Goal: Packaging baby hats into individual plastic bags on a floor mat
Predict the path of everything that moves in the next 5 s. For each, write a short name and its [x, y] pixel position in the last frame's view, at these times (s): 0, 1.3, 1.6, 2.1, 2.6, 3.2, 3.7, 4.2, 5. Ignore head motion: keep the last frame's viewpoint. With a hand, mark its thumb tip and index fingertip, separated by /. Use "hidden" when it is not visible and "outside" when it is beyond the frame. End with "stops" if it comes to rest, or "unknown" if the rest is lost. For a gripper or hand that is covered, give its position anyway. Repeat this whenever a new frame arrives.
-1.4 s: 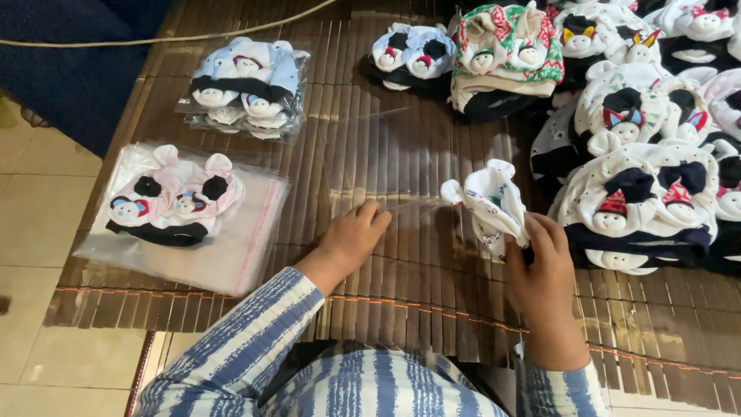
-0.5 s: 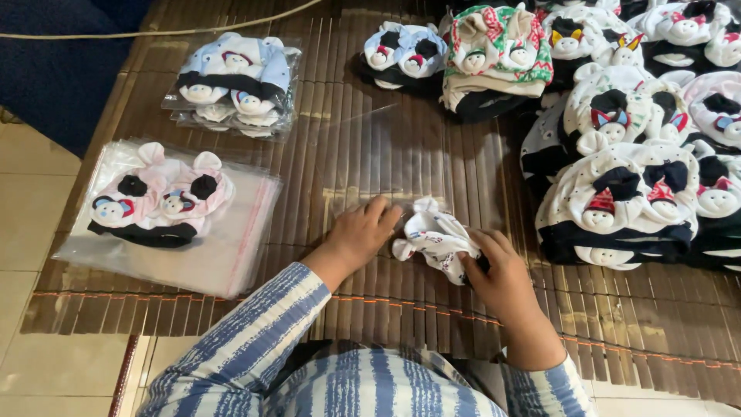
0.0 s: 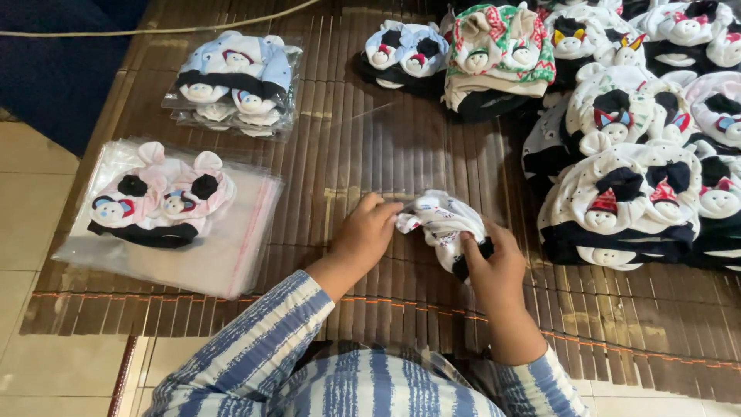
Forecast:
white baby hat set with green-capped snowman: [448, 231] [415, 190] [413, 194] [413, 188] [406, 177] [407, 181] stops
clear plastic bag: [376, 162] [421, 185] [409, 190] [420, 195] [415, 192] [413, 200] [408, 215] stops
left hand: [395, 220]/[402, 203] [432, 244]/[444, 220] [429, 245]/[441, 219] [447, 268]/[460, 250] [443, 277]/[457, 250] [375, 216]/[355, 193] [355, 202]/[350, 178] [402, 181]/[395, 147] [404, 182]/[393, 147]
right hand: [462, 237]/[479, 221] [431, 225]/[446, 195] [428, 254]/[431, 230] [416, 247]/[405, 215] [406, 235]/[402, 198] [487, 208]/[489, 199] [465, 236]/[467, 231] [411, 175]/[413, 150] [417, 169]/[414, 152]

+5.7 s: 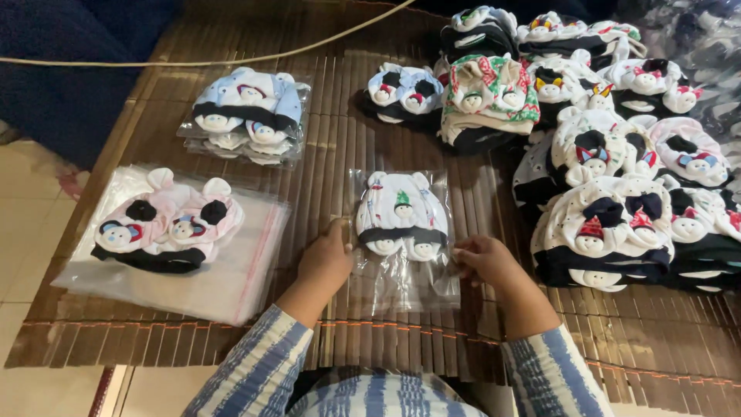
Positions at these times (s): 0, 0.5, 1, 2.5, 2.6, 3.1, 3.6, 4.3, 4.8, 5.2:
clear plastic bag: [404, 239] [401, 239] [402, 238] [405, 220] stops
left hand: [349, 245]/[343, 225] [349, 255]/[343, 233] [348, 251]/[341, 231] [348, 264]/[354, 229] [349, 260]/[359, 232] [352, 262]/[358, 250] [407, 206]/[404, 179] [405, 209]/[402, 182] stops
right hand: [458, 255]/[457, 246] [453, 259]/[453, 256] [454, 257]/[452, 253] [454, 257]/[459, 257] [455, 258]/[460, 257] [459, 257]/[464, 257] [413, 208]/[415, 183] [410, 212]/[410, 183] stops

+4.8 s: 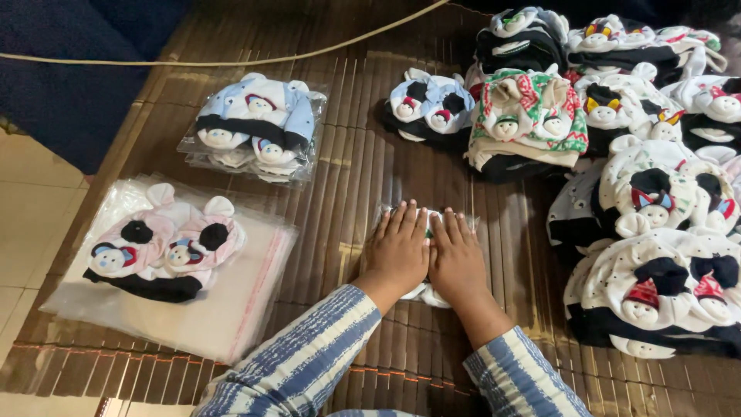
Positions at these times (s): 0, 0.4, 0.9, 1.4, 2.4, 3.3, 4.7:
white baby hat set with green-capped snowman: [428, 254] [428, 254] [428, 254] [420, 256] [421, 264] [350, 204] [263, 115]
clear plastic bag: [428, 254] [428, 254] [428, 254] [421, 258] [426, 264] [348, 207] [260, 119]
left hand: [427, 242]/[425, 209] [425, 241]/[424, 211] [416, 234]/[410, 201] [392, 218]/[399, 199] [373, 250]/[363, 231] [308, 190]/[312, 162] [216, 151]/[288, 161]
right hand: [432, 245]/[433, 215] [430, 246]/[433, 216] [432, 241]/[437, 213] [440, 240]/[446, 210] [407, 313]/[403, 266] [409, 326]/[415, 281] [401, 329]/[408, 285]

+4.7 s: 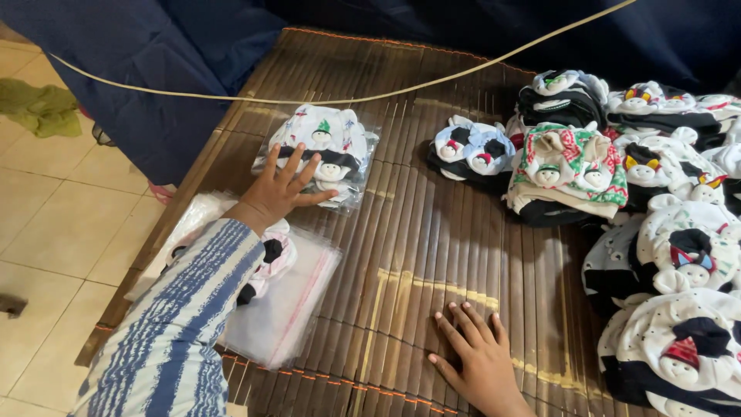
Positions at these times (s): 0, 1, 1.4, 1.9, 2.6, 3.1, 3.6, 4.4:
white baby hat set with green-capped snowman: [321, 144] [331, 110] stops
clear plastic bag: [318, 147] [330, 113] stops
light blue baby hat with ears: [475, 144] [475, 144] [475, 144] [475, 143] [471, 207] [531, 273] [530, 266] [530, 248]
light blue baby bootie: [491, 154] [491, 154] [491, 154] [491, 152] [486, 217] [552, 291] [550, 288] [554, 257]
light blue baby bootie: [453, 142] [453, 142] [453, 142] [454, 138] [446, 197] [502, 264] [502, 258] [504, 240]
dark green patterned baby hat set: hidden hidden hidden [468, 175] [474, 241] [547, 316] [537, 303] [521, 283]
left hand: [275, 172]/[338, 186] [311, 157]/[352, 155] [374, 176]/[388, 146] [465, 171]/[482, 152] [463, 228]/[470, 218] [529, 300]/[535, 287] [506, 301]/[528, 280] [496, 258]/[525, 248]
right hand: [430, 358]/[440, 314] [427, 352]/[438, 309] [428, 353]/[439, 311] [429, 352]/[439, 311] [433, 355]/[443, 318] [509, 344]/[508, 337] [545, 321]/[564, 288] [571, 277]/[563, 267]

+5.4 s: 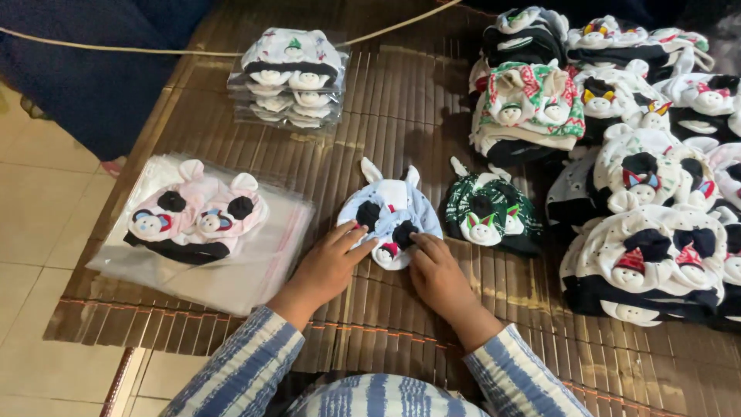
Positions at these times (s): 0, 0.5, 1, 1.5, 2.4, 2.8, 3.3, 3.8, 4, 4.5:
light blue baby hat with ears: [390, 212] [395, 225] [395, 225] [395, 225] [402, 216] [407, 215] [410, 217] [407, 216] stops
light blue baby bootie: [399, 243] [417, 242] [457, 275] [460, 277] [431, 257] [435, 246] [429, 252] [420, 256] stops
light blue baby bootie: [362, 221] [355, 224] [330, 252] [338, 258] [356, 283] [356, 283] [356, 283] [336, 279] [349, 266] [402, 272]
left hand: [355, 254]/[378, 240] [345, 247]/[363, 226] [333, 283]/[342, 270] [362, 279]/[358, 264] [396, 211]/[406, 213] [413, 215]/[414, 212] [384, 242]/[399, 226] [366, 223]/[379, 215] [368, 222]/[387, 213] [375, 233]/[376, 232]
right hand: [412, 261]/[408, 251] [436, 260]/[431, 246] [479, 292]/[469, 280] [452, 308]/[461, 267] [427, 283]/[427, 254] [415, 261]/[413, 236] [403, 275]/[402, 255] [322, 289]/[330, 261] [328, 281]/[323, 269] [425, 287]/[421, 267]

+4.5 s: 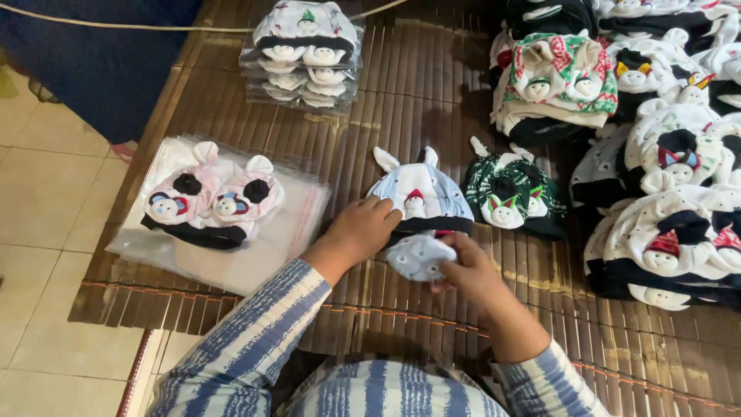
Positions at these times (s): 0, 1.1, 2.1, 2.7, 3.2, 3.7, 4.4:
light blue baby bootie: [420, 257] [389, 227] [389, 242] stops
left hand: [390, 216]/[391, 216] [383, 206]/[386, 201] [368, 216]/[378, 209] [374, 223]/[382, 225] [403, 205]/[408, 181] [408, 214]/[406, 174] [291, 250]/[271, 232]
right hand: [442, 271]/[437, 251] [390, 241]/[388, 221] [458, 244]/[458, 224] [467, 241]/[466, 232] [433, 204]/[432, 182] [412, 214]/[415, 180] [364, 224]/[355, 207]

